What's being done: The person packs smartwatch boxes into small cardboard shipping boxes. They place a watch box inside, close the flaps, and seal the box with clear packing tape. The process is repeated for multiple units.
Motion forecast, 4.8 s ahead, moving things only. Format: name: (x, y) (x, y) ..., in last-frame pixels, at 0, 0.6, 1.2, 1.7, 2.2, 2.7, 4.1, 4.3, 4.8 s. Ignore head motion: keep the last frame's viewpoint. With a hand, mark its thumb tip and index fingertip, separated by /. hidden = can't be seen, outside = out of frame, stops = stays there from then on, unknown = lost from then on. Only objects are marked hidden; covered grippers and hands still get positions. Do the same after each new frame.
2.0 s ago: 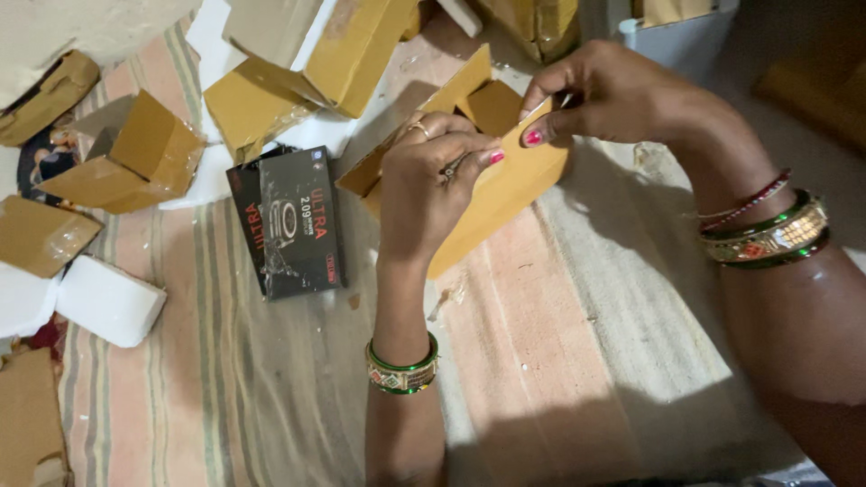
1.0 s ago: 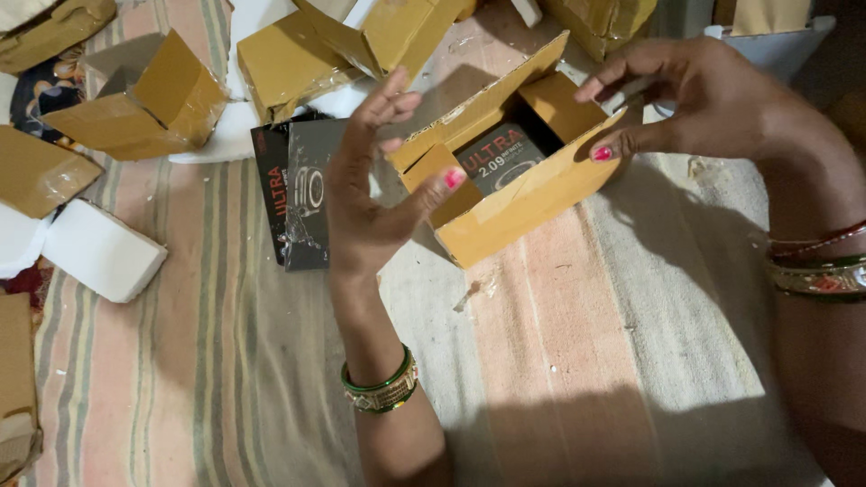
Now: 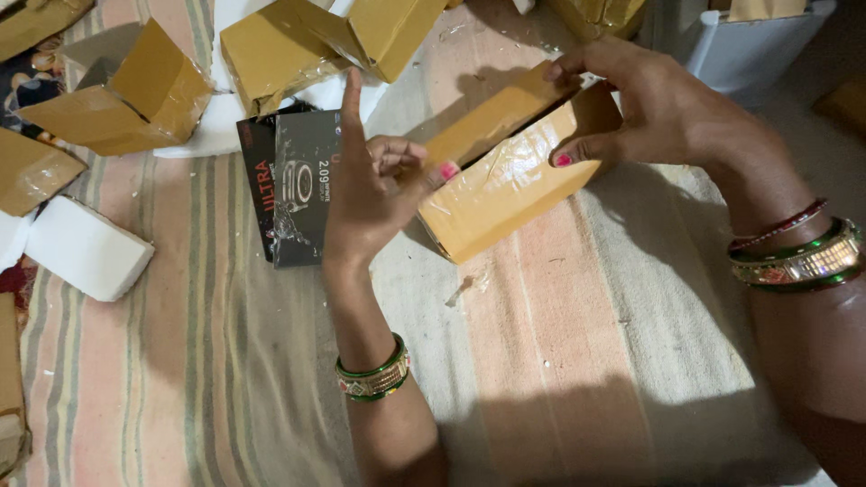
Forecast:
small brown cardboard shipping box: (503, 162) (499, 163) (499, 164) (485, 175) (488, 179) (486, 163) (497, 158) stops
left hand: (449, 168)/(351, 74) (455, 182)/(390, 70) (495, 177)/(447, 74) (497, 189)/(487, 116) (507, 192)/(488, 114) (511, 202)/(497, 125) (505, 143)/(456, 118) (502, 138)/(459, 116) (506, 150)/(461, 117)
right hand: (566, 162)/(559, 67) (562, 177)/(540, 103) (539, 139)/(526, 97) (506, 139)/(491, 90) (518, 129)/(519, 97) (511, 145)/(541, 98) (562, 157)/(547, 146) (554, 163)/(540, 155) (552, 170)/(530, 156)

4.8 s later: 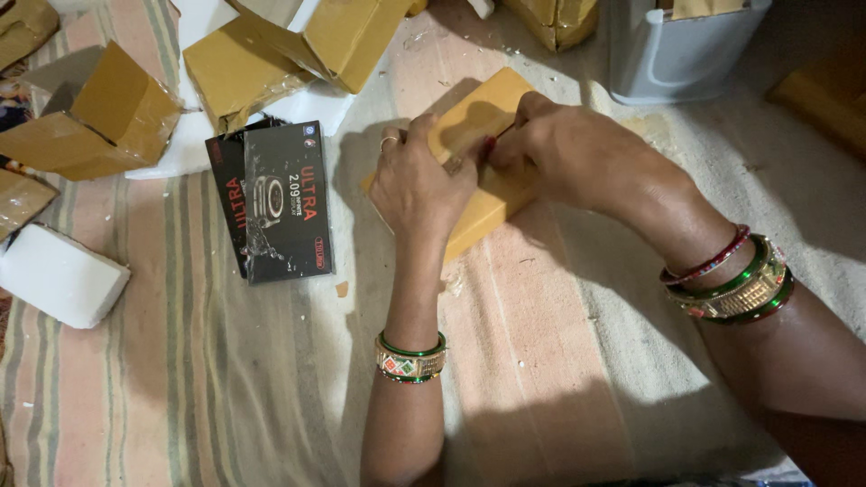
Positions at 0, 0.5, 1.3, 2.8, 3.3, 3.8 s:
small brown cardboard shipping box: (468, 160) (476, 163) (459, 167) outside hidden hidden
black ULTRA smartwatch box: (288, 202) (288, 202) (288, 202) (288, 202) (288, 202) (265, 180)
left hand: (476, 151)/(429, 121) (510, 207)/(420, 98) (428, 155)/(351, 132) (374, 175)/(310, 143) (372, 163)/(344, 143) (334, 208)/(228, 193)
right hand: (520, 170)/(498, 157) (559, 124)/(533, 106) (484, 133)/(488, 69) (536, 79)/outside unknown

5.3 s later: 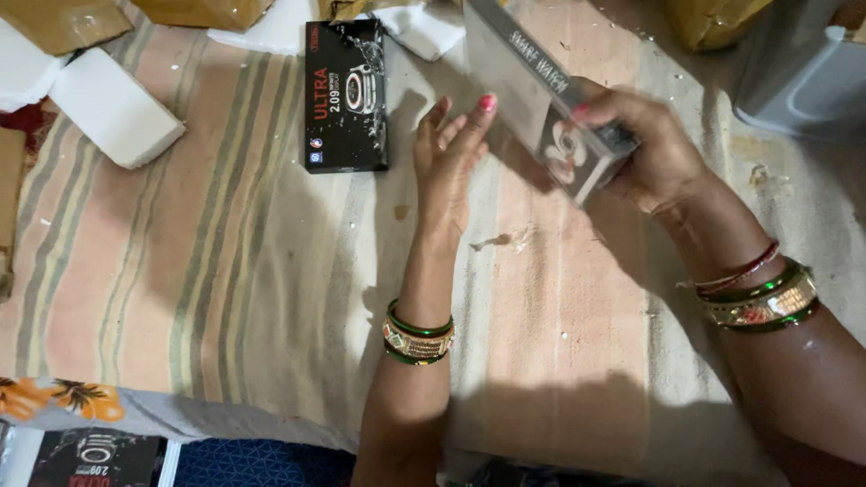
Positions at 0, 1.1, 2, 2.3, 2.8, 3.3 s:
black ULTRA smartwatch box: (544, 97) (537, 149) (604, 75) (564, 80) (503, 133) (491, 124)
left hand: (482, 117)/(453, 100) (378, 100)/(397, 90) (442, 98)/(435, 84) (450, 96)/(444, 85) (434, 91)/(427, 83) (467, 105)/(451, 92)
right hand: (582, 115)/(532, 121) (580, 147)/(589, 74) (588, 136)/(662, 73) (576, 105)/(585, 36) (552, 137)/(571, 82) (497, 218)/(527, 109)

